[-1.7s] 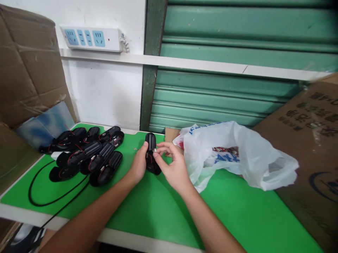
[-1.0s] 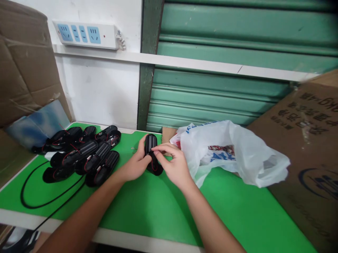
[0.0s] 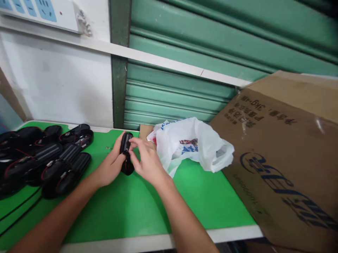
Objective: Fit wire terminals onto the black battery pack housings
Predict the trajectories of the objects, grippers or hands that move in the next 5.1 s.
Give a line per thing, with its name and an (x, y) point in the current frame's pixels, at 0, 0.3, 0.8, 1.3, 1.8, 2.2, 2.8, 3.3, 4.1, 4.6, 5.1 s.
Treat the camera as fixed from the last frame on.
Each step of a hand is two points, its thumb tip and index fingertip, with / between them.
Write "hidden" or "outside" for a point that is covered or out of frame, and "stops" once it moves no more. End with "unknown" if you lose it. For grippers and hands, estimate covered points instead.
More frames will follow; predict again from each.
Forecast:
right hand: (135, 152)/(129, 142) (136, 151)/(131, 142) (136, 152)/(132, 143) (136, 153)/(132, 143) (136, 152)/(131, 144) (135, 153)/(132, 147) (135, 152)/(131, 147) (134, 152)/(130, 150) (133, 152)/(130, 154) (134, 153)/(131, 153) (134, 152)/(130, 150)

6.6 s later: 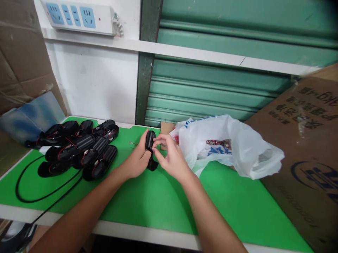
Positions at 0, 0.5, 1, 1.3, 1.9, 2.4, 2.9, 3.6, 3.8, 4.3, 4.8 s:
left hand: (150, 149)/(149, 129) (151, 149)/(149, 130) (150, 150)/(150, 130) (150, 150)/(149, 131) (149, 151)/(147, 130) (150, 150)/(149, 129) (149, 148)/(152, 130) (152, 142)/(151, 127) stops
right hand: (155, 148)/(155, 140) (154, 148)/(155, 140) (155, 148)/(154, 140) (154, 148)/(152, 142) (154, 149)/(148, 147) (154, 148)/(146, 144) (157, 140)/(157, 133) (158, 140)/(161, 127) (155, 142)/(160, 126) stops

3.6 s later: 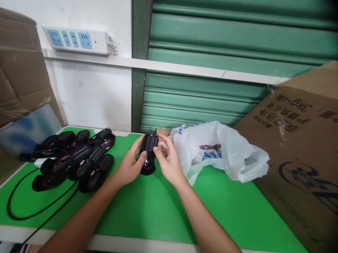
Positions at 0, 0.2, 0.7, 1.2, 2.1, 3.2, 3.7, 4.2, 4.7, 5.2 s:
left hand: (147, 150)/(146, 135) (147, 150)/(147, 135) (148, 150)/(147, 136) (147, 150)/(147, 136) (147, 151)/(146, 137) (148, 150)/(148, 138) (145, 153)/(146, 139) (148, 154)/(147, 140) (145, 152)/(151, 145) (145, 146)/(144, 147)
right hand: (154, 148)/(156, 136) (150, 150)/(155, 134) (149, 151)/(155, 135) (149, 151)/(154, 135) (149, 151)/(154, 136) (149, 151)/(155, 136) (148, 153)/(154, 137) (148, 152)/(154, 138) (149, 151)/(157, 143) (149, 149)/(154, 137)

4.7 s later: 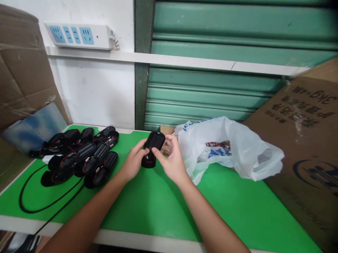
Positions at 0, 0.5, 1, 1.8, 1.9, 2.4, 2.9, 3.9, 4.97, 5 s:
left hand: (150, 149)/(155, 142) (149, 143)/(149, 144) (145, 147)/(152, 143) (146, 149)/(152, 142) (146, 148)/(152, 142) (144, 149)/(149, 144) (144, 149)/(149, 144) (147, 150)/(152, 141) stops
right hand: (153, 148)/(161, 140) (153, 146)/(158, 134) (153, 146)/(153, 140) (153, 147)/(152, 142) stops

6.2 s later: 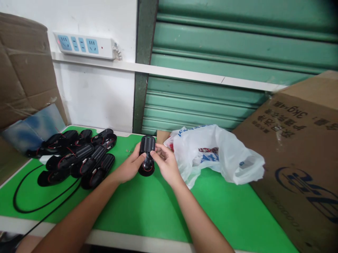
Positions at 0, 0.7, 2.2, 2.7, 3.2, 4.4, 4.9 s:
black battery pack housing with red wire: (147, 155) (147, 155) (80, 139) (86, 126) hidden (94, 128) (96, 137)
left hand: (148, 152)/(149, 141) (149, 153)/(151, 141) (88, 150)/(86, 145) (89, 128)/(89, 127) unknown
right hand: (151, 151)/(151, 146) (151, 151)/(151, 147) (149, 153)/(153, 142) (147, 154)/(151, 142) (144, 156)/(148, 143) stops

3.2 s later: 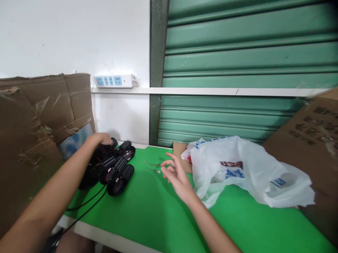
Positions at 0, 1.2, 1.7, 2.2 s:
black battery pack housing with red wire: hidden (117, 140) (119, 148) (121, 149)
right hand: (161, 167)/(165, 155) (160, 168)/(165, 155) (160, 168)/(164, 155) (168, 162)/(166, 154)

